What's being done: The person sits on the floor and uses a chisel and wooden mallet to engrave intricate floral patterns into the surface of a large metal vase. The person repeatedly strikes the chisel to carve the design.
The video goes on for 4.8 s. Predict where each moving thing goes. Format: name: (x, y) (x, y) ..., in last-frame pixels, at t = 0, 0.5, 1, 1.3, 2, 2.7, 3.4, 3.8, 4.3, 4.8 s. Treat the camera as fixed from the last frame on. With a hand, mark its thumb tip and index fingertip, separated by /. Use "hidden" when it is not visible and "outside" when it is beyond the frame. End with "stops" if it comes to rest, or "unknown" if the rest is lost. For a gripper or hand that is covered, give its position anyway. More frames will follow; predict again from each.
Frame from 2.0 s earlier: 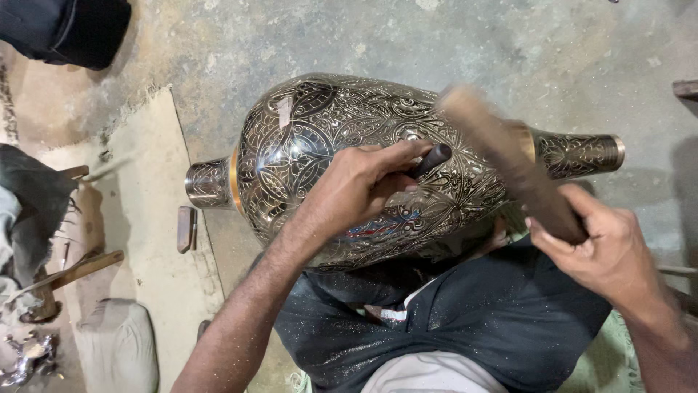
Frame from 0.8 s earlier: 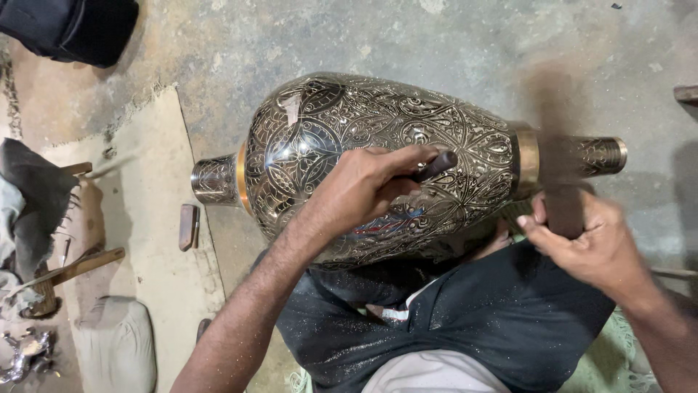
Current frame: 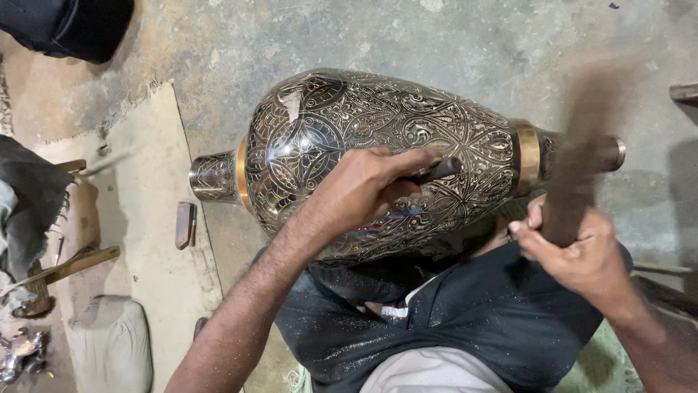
dark metal chisel: (432, 174) (431, 176) (432, 178) (429, 181) (430, 190) (429, 206) (425, 218) (407, 196) (375, 194) (382, 190)
wooden mallet stick: (578, 155) (502, 181) (591, 175) (496, 188) (557, 202) (558, 235) (497, 237) (535, 220) (479, 165) (462, 177)
left hand: (421, 192)/(439, 152) (422, 197)/(436, 163) (419, 193)/(437, 167) (415, 197)/(433, 171) (418, 204)/(437, 179) (414, 211)/(442, 194) (403, 220)/(438, 207) (397, 207)/(417, 184) (375, 205)/(375, 172) (374, 203)/(379, 170)
right hand: (522, 229)/(530, 222) (520, 245)/(528, 224) (521, 229)/(533, 224) (512, 253)/(516, 233) (512, 244)/(524, 241) (478, 267)/(493, 283) (460, 280)/(472, 282) (485, 280)/(502, 276) (520, 249)/(526, 217) (490, 252)/(504, 212)

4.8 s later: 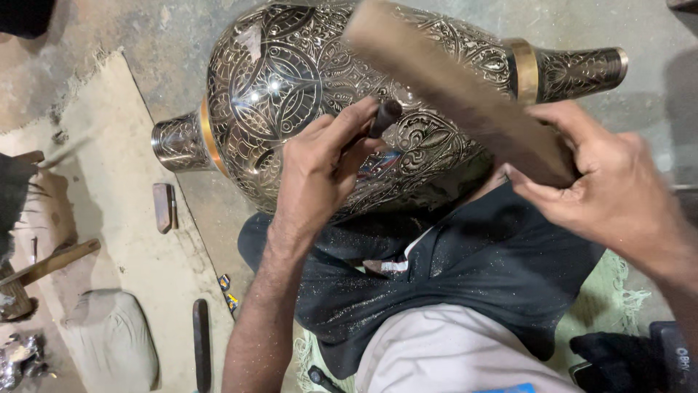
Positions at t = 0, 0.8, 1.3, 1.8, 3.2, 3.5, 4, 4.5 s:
dark metal chisel: (376, 124) (399, 127) (420, 148) (425, 160) (419, 174) (413, 174) (416, 176) (413, 170)
wooden mallet stick: (467, 98) (480, 122) (584, 146) (494, 164) (479, 196) (521, 188) (549, 209) (490, 183)
left hand: (368, 143)/(370, 99) (390, 147)/(398, 106) (405, 159)/(430, 132) (405, 166)/(439, 149) (392, 168)/(431, 155) (387, 169)/(424, 158) (391, 177)/(422, 161) (390, 182)/(420, 158)
right hand: (505, 180)/(518, 131) (499, 194)/(514, 182) (483, 214)/(500, 216) (475, 217)/(491, 229) (452, 232)/(470, 236) (457, 227)/(473, 234) (456, 229)/(467, 232) (465, 215)/(476, 227)

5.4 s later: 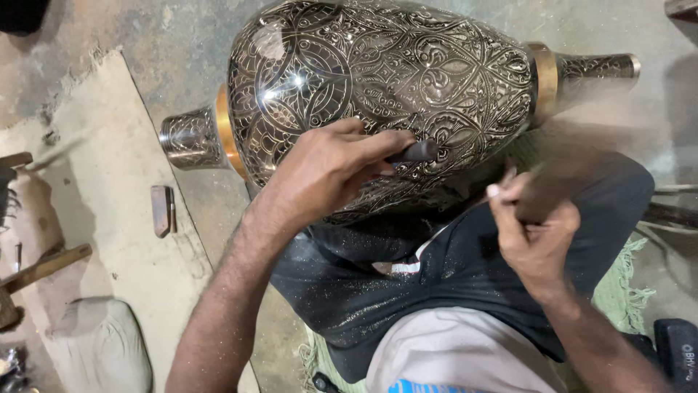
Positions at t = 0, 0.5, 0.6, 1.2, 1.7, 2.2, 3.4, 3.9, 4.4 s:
dark metal chisel: (406, 154) (222, 50) (276, 32) (449, 64) (463, 88) (465, 100) (454, 96) (453, 91) (449, 81)
wooden mallet stick: (567, 166) (683, 181) (679, 176) (612, 128) (584, 123) (521, 130) (522, 123) (616, 108) (535, 100)
left hand: (387, 171)/(405, 138) (255, 84)/(237, 48) (292, 65)/(272, 13) (434, 86)/(456, 46) (444, 102)/(479, 69) (441, 108)/(475, 83) (430, 114)/(462, 77) (429, 112)/(459, 72) (430, 101)/(462, 60)
right hand: (485, 183)/(503, 183) (581, 186)/(602, 187) (580, 186)/(599, 186) (570, 191)/(587, 163) (539, 185)/(571, 158) (517, 179)/(535, 156) (523, 158)/(533, 153) (519, 154)/(530, 149) (531, 144)/(542, 135)

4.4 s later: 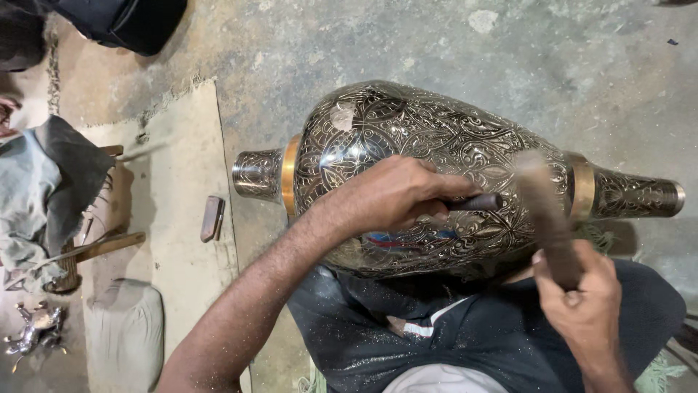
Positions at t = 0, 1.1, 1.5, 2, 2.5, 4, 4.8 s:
dark metal chisel: (469, 203) (453, 197) (449, 195) (443, 195) (437, 202) (423, 209) (414, 213)
wooden mallet stick: (549, 223) (620, 202) (617, 193) (513, 195) (574, 196) (603, 164) (559, 190)
left hand: (451, 214)/(482, 190) (440, 213)/(460, 182) (436, 210)/(456, 181) (424, 211)/(444, 178) (425, 218)/(439, 189) (416, 222)/(426, 191) (408, 225)/(417, 198)
right hand: (540, 260)/(551, 255) (543, 245)/(558, 236) (542, 240)/(557, 231) (538, 238)/(557, 227) (535, 242)/(551, 230) (534, 243)/(548, 223) (533, 248)/(541, 225)

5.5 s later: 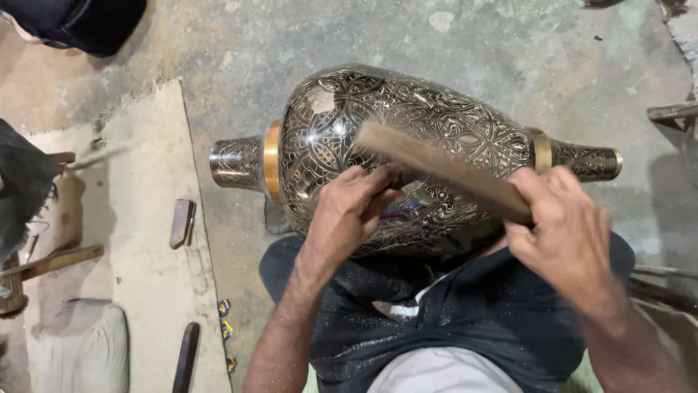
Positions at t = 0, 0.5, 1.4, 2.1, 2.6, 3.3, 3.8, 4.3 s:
dark metal chisel: (389, 180) (395, 185) (365, 125) (383, 119) (385, 119) (383, 121) (379, 124) (380, 129)
wooden mallet stick: (453, 175) (468, 172) (591, 208) (510, 63) (478, 30) (468, 79) (453, 80) (445, 70)
left hand: (398, 193)/(400, 169) (391, 198)/(396, 172) (375, 142)/(350, 110) (383, 141)/(368, 101) (382, 141)/(372, 100) (385, 143)/(373, 105) (384, 145)/(371, 111) (385, 144)/(371, 114)
right hand: (506, 211)/(507, 191) (509, 212)/(516, 192) (579, 262)/(582, 247) (561, 106)/(551, 82) (545, 96)/(533, 68) (552, 94)/(542, 68) (545, 81)/(539, 58) (545, 90)/(537, 63)

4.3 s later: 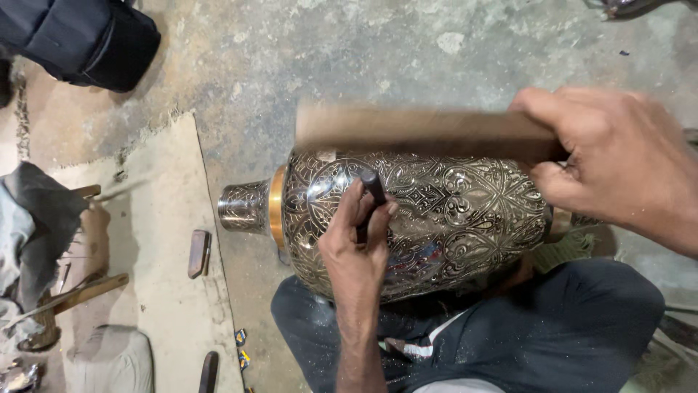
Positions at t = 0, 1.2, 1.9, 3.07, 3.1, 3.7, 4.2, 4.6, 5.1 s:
dark metal chisel: (374, 190) (367, 202) (367, 216) (368, 230) (370, 231) (368, 241) (372, 248) (374, 245) (372, 191)
wooden mallet stick: (438, 131) (414, 152) (436, 177) (390, 193) (415, 196) (372, 210) (410, 213) (414, 210) (526, 119)
left hand: (380, 206)/(364, 176) (376, 209)/(369, 196) (373, 215)/(365, 199) (375, 225)/(367, 212) (375, 225)/(367, 213) (375, 231)/(368, 228) (377, 230)/(373, 228) (378, 230)/(367, 218) (385, 198)/(358, 178)
right hand: (544, 155)/(534, 127) (524, 166)/(521, 139) (522, 160)/(510, 140) (495, 164)/(499, 157) (498, 162)/(503, 158) (476, 163)/(494, 164) (484, 175)/(484, 167) (496, 164)/(505, 165) (579, 189)/(576, 124)

